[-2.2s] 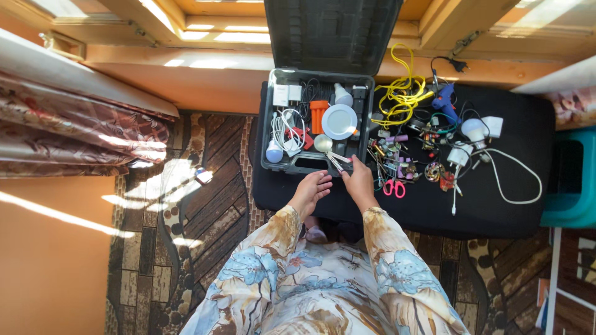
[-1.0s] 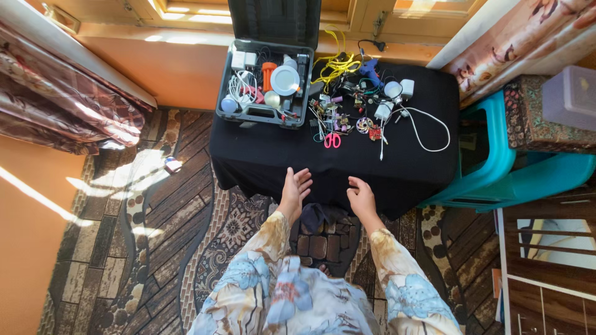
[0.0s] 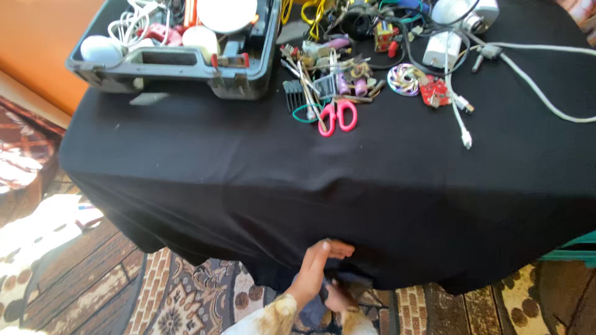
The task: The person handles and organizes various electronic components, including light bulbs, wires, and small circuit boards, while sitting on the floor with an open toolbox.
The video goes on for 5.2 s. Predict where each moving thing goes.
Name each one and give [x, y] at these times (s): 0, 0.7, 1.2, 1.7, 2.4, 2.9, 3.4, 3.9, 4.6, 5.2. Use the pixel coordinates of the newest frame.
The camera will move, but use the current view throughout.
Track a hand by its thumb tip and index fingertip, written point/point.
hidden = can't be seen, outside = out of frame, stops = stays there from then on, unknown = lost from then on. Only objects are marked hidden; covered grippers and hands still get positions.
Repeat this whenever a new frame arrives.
dark gray cloth: [337, 290] hidden hidden hidden hidden outside [538, 55] [471, 105] [464, 88] hidden
purple cylindrical battery: [342, 84] [342, 84] [342, 84] [342, 84] [342, 84] [342, 84] [342, 84] [354, 70] [374, 47] outside
left hand: [325, 241]/[348, 249] [377, 11]/[339, 34] unknown

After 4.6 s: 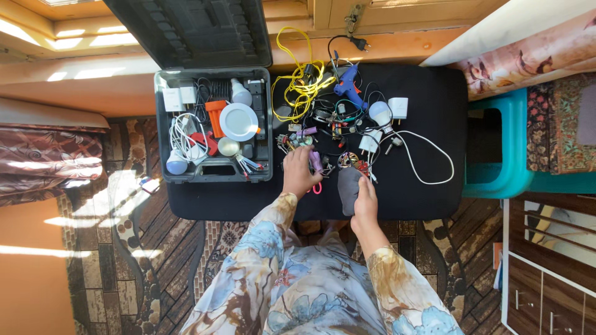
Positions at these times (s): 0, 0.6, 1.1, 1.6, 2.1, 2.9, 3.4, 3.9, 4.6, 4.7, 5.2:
dark gray cloth: [349, 189] [336, 180] [351, 150] [316, 163] [323, 187] [324, 192] [331, 190] [293, 197] [301, 195] [306, 197] [345, 198]
purple cylindrical battery: [316, 161] [304, 152] [299, 151] [296, 154] [293, 163] [300, 157] [306, 171] [277, 176] [264, 156] [265, 155] [266, 151]
left hand: [317, 172]/[312, 147] [315, 170]/[303, 129] [295, 150]/[297, 131] [296, 152]/[300, 132] [284, 155]/[288, 144] [291, 161]/[299, 148] [301, 177]/[305, 155] [271, 173]/[281, 165] [272, 161]/[261, 150] [273, 158]/[262, 149] [299, 179]/[300, 175]
right hand: [364, 180]/[357, 174] [340, 167]/[333, 152] [361, 138]/[361, 117] [314, 164]/[312, 139] [321, 178]/[317, 157] [304, 205]/[305, 187] [315, 195]/[314, 175] [290, 199]/[286, 182] [304, 184]/[305, 178] [309, 184]/[310, 179] [355, 185]/[355, 179]

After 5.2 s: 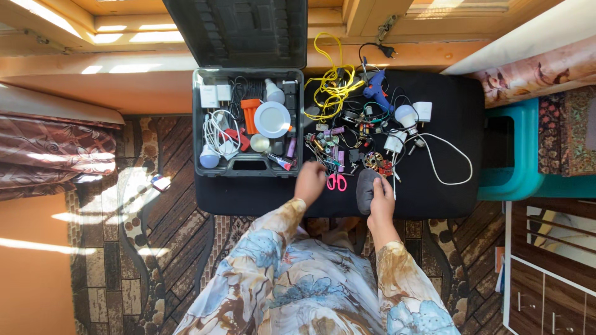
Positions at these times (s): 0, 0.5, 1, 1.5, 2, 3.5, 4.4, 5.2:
dark gray cloth: [367, 190] [371, 192] [383, 186] [390, 167] [379, 157] [397, 171] [420, 174] [409, 177]
purple cylindrical battery: [341, 159] [344, 159] [347, 158] [368, 158] [350, 148] [363, 170] [368, 152] [362, 160]
left hand: [322, 172]/[323, 168] [344, 162]/[346, 150] [349, 168]/[345, 145] [371, 172]/[362, 134] [360, 166]/[350, 128] [369, 194]/[362, 148] [360, 160]/[373, 146] [367, 176]/[367, 138]
right hand: [378, 178]/[376, 172] [380, 181]/[376, 176] [392, 176]/[389, 170] [384, 160]/[379, 146] [386, 139]/[378, 125] [410, 156]/[393, 143] [399, 183]/[412, 162] [395, 182]/[403, 161]

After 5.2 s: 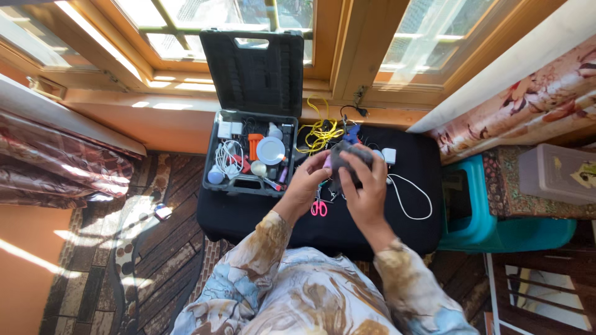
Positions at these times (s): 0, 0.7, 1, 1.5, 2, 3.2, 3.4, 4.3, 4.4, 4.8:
dark gray cloth: [350, 160] [342, 164] [336, 163] [326, 158] [320, 194] [338, 206] [337, 202] [349, 197] [350, 194] [345, 161]
purple cylindrical battery: [328, 162] [321, 159] [313, 169] [303, 183] [295, 194] [280, 171] stops
left hand: [330, 171]/[333, 150] [323, 169]/[325, 144] [322, 167]/[316, 136] [309, 159]/[316, 140] [287, 189]/[298, 190] [304, 180]/[306, 169] [311, 174]/[312, 163] [316, 177]/[312, 172] [317, 178]/[311, 174] [330, 170]/[333, 163]
right hand: [342, 163]/[346, 150] [340, 169]/[340, 155] [331, 172]/[333, 159] [320, 165]/[322, 152] [330, 179]/[323, 181] [351, 197]/[345, 197] [349, 194]/[343, 194] [361, 187]/[354, 187] [362, 184]/[357, 183] [345, 159]/[348, 150]

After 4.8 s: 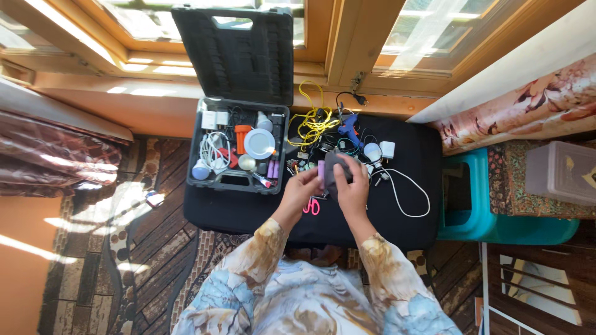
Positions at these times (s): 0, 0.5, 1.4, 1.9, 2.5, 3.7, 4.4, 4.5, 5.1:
dark gray cloth: [336, 170] [322, 175] [335, 178] [322, 188] [320, 190] [340, 182] [343, 190] [335, 191] [289, 200]
purple cylindrical battery: [321, 173] [308, 163] [315, 173] hidden hidden [312, 179] [323, 165] [323, 162] [277, 183]
left hand: [320, 176]/[325, 168] [307, 169]/[315, 162] [310, 163]/[321, 164] [302, 163]/[312, 167] [305, 157]/[313, 168] [311, 165]/[320, 157] [306, 166]/[311, 167] [307, 165]/[308, 164] [272, 186]/[274, 190]
right hand: [336, 169]/[340, 158] [316, 178]/[319, 167] [327, 177]/[333, 167] [318, 185]/[323, 175] [321, 184]/[323, 174] [351, 170]/[351, 160] [328, 190]/[335, 179] [322, 194]/[328, 182] [285, 209]/[284, 199]

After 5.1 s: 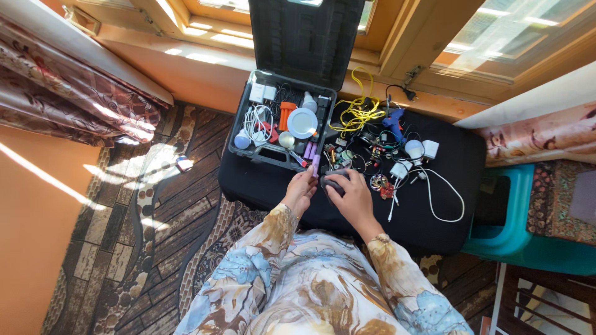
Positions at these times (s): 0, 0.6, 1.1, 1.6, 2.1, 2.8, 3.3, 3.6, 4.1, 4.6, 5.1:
dark gray cloth: [334, 181] [347, 196] [368, 209] [359, 211] [369, 211] [384, 207] [389, 159] [389, 181] [400, 192] [396, 194] [401, 171]
thin metal tool: hidden [335, 172] [335, 172] [335, 172] [334, 168] [343, 157] [366, 154] [366, 175] [333, 174] [340, 177] [357, 157]
left hand: [312, 166]/[313, 171] [311, 158]/[310, 160] [329, 188]/[330, 187] [345, 183]/[335, 176] [338, 180]/[332, 177] [347, 161]/[345, 160] [367, 165]/[372, 152] [362, 163]/[365, 160] [333, 169]/[332, 165] [334, 167]/[340, 169] [343, 145]/[355, 142]
right hand: [329, 188]/[330, 178] [350, 186]/[351, 184] [378, 200]/[380, 200] [368, 203]/[369, 201] [376, 204]/[377, 201] [393, 201]/[394, 198] [378, 160]/[384, 144] [387, 183]/[389, 169] [401, 184]/[407, 174] [398, 187]/[405, 178] [379, 179]/[387, 163]

